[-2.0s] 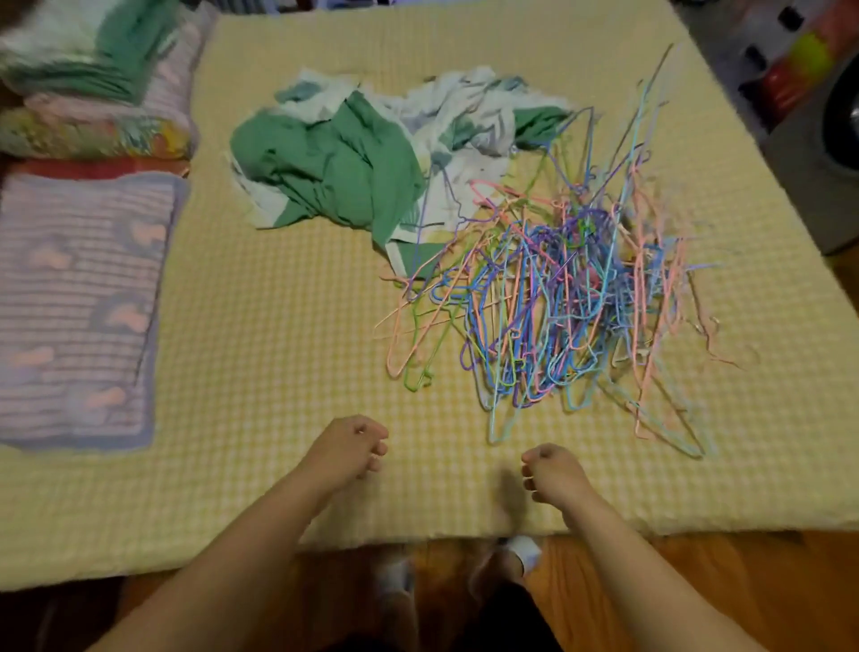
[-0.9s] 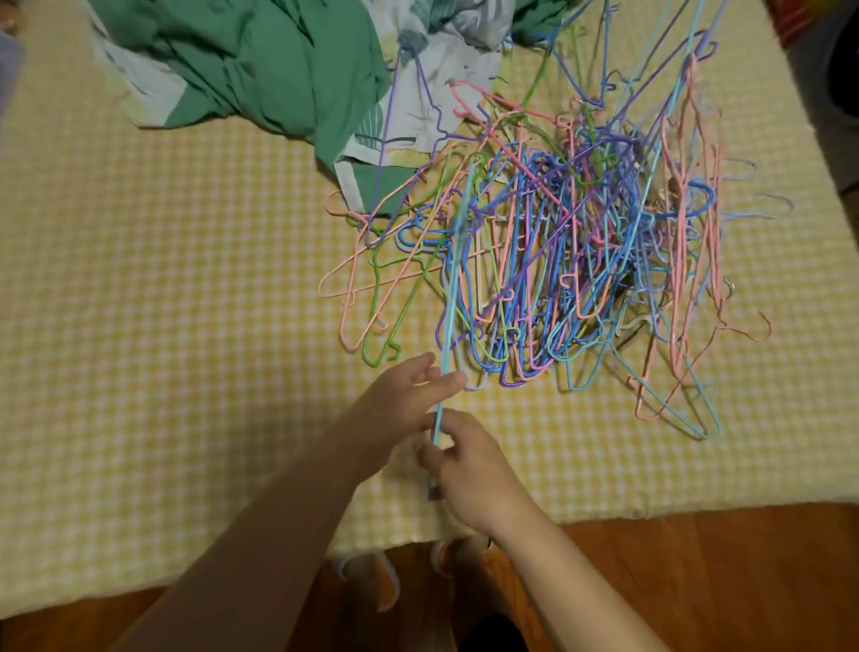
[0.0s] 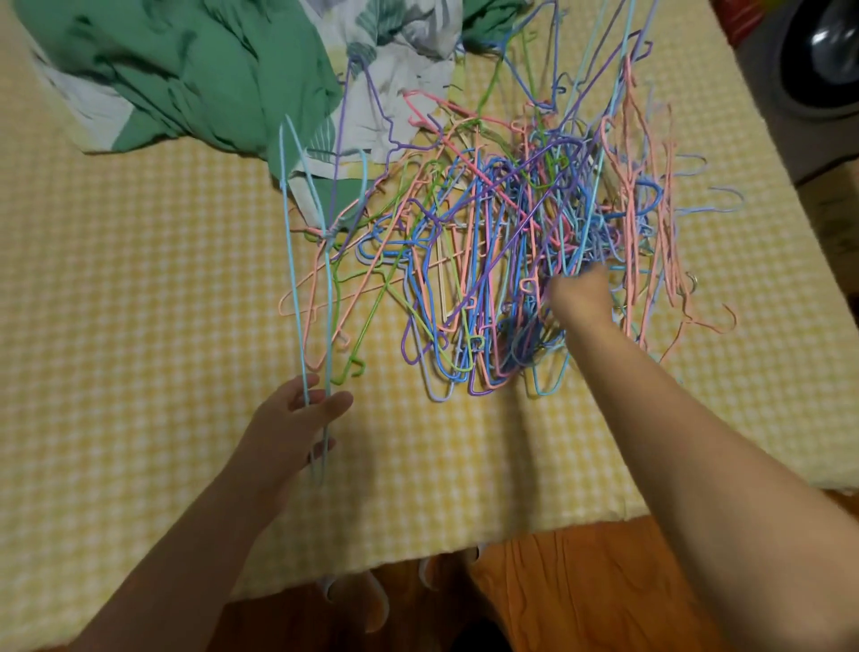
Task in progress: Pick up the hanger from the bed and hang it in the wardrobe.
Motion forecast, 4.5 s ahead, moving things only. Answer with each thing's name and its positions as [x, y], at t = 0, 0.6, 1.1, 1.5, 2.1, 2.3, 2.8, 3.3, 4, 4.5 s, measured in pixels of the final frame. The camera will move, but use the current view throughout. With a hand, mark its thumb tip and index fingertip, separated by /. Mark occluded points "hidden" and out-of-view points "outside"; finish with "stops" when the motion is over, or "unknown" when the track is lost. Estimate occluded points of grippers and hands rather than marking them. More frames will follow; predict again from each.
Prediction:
light blue hanger: [311, 289] [298, 190] [251, 195] [261, 119] [292, 47] [314, 35] outside [339, 11] outside outside
light blue hanger: [593, 188] [599, 82] [764, 75] [763, 22] hidden hidden outside outside hidden outside
left hand: [348, 394]/[332, 371] [361, 333]/[362, 331] [338, 297]/[333, 323] [335, 228]/[334, 263] [364, 159]/[369, 197] [370, 150]/[381, 189] [402, 112]/[408, 111] [403, 155]/[405, 165] outside [529, 48]/[544, 64]
right hand: [555, 280]/[582, 269] [570, 277]/[525, 274] [695, 302]/[688, 287] [794, 57]/[753, 102] unknown

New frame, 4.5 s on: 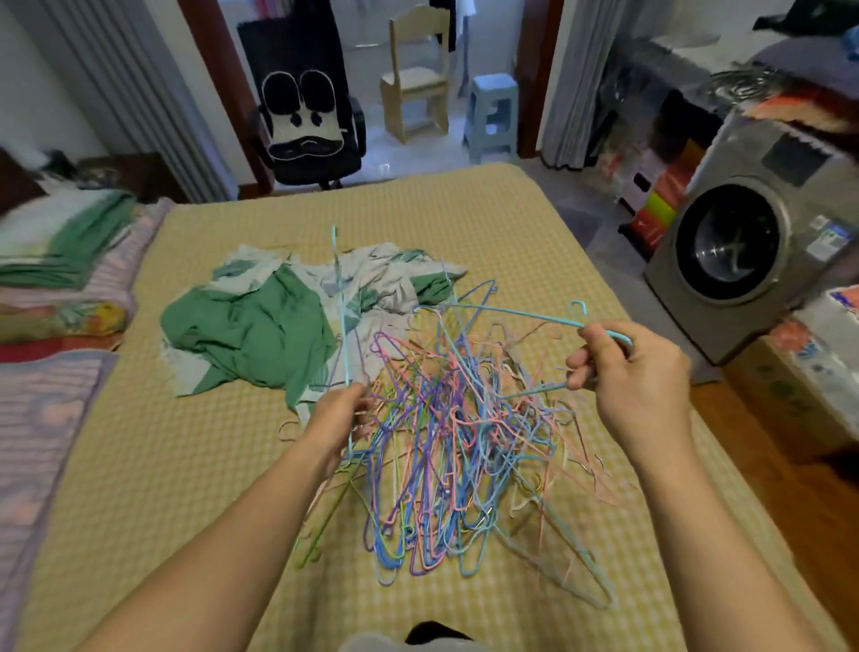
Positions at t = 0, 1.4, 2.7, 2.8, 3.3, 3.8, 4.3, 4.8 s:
light blue hanger: [345, 350] [179, 458] outside hidden hidden hidden hidden hidden
light blue hanger: [517, 343] [350, 375] hidden hidden hidden hidden hidden hidden
left hand: [365, 390]/[370, 398] [228, 452]/[251, 439] outside unknown
right hand: [588, 327]/[571, 343] [448, 440]/[433, 440] unknown

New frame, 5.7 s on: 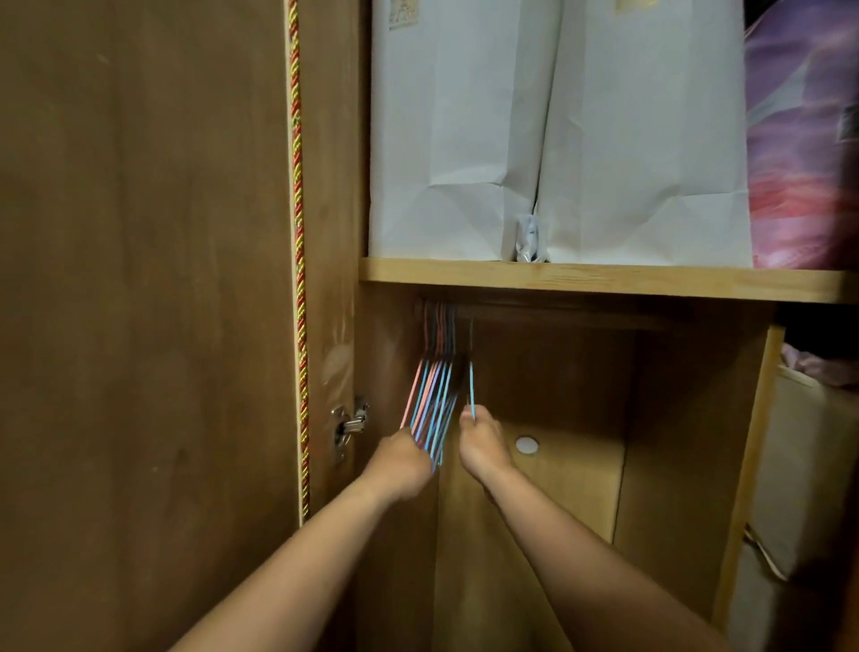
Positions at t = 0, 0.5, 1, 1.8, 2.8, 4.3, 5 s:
light blue hanger: [442, 407] [424, 409] stops
light blue hanger: [470, 393] [437, 409] stops
left hand: [430, 452]/[428, 444] [386, 495]/[395, 484] outside unknown
right hand: [467, 408]/[456, 413] [438, 444]/[445, 422] outside unknown

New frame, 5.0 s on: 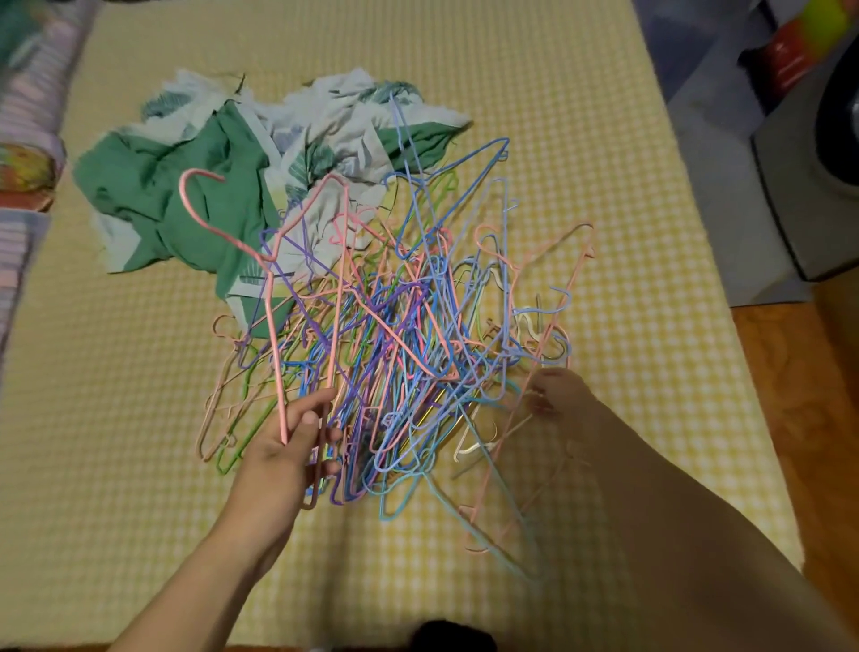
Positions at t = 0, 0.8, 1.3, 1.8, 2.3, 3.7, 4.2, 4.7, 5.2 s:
pink hanger: [303, 329] [319, 358] [305, 478] outside hidden hidden hidden hidden hidden
pink hanger: [540, 350] [789, 355] [635, 622] outside hidden hidden hidden hidden hidden
left hand: [312, 415]/[336, 396] [334, 451]/[361, 434] [294, 563]/[337, 532] outside unknown
right hand: [531, 382]/[527, 384] [740, 484]/[721, 475] outside outside unknown

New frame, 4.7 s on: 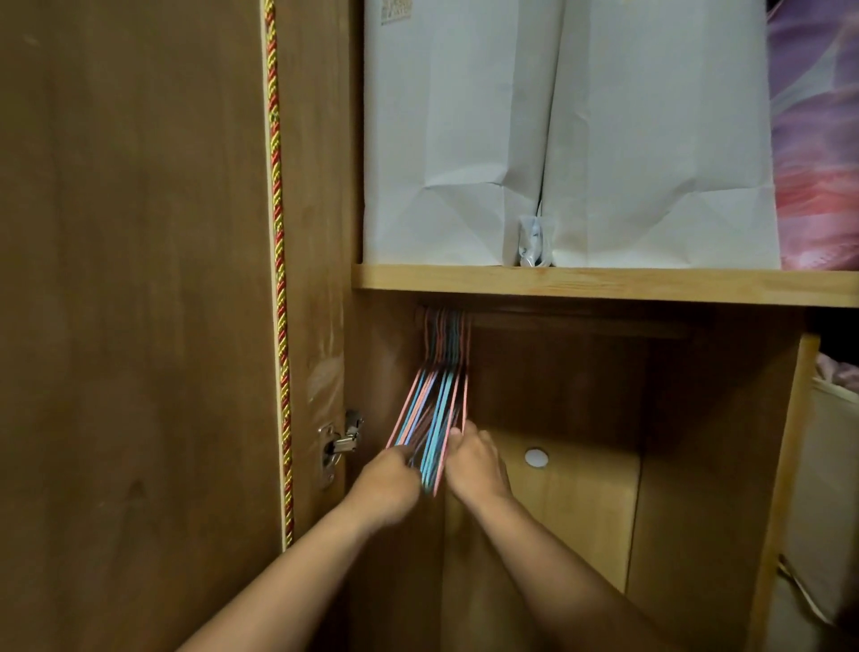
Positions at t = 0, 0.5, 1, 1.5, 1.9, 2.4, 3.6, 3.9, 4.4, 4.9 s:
pink hanger: [464, 403] [461, 420] hidden hidden hidden hidden hidden hidden hidden hidden
left hand: [415, 470]/[422, 456] [399, 508]/[414, 492] outside unknown
right hand: [458, 424]/[458, 427] [454, 465]/[459, 447] outside unknown

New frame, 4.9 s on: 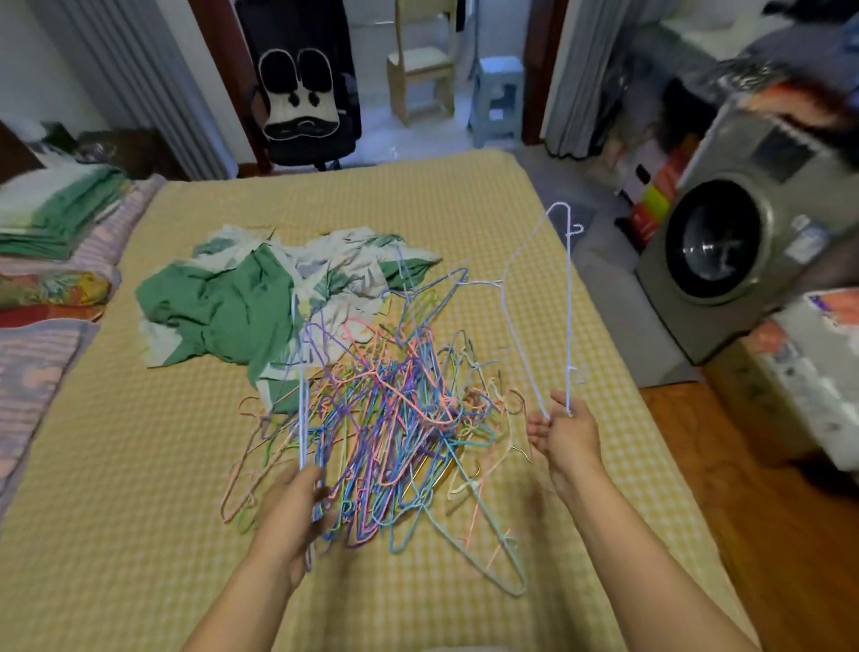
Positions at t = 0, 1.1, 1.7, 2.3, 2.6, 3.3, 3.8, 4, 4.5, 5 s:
lavender hanger: [306, 430] outside hidden hidden hidden hidden hidden hidden hidden hidden
lavender hanger: [540, 309] outside hidden hidden hidden hidden hidden hidden hidden hidden
left hand: [325, 469]/[328, 465] outside unknown
right hand: [554, 418]/[547, 395] outside unknown

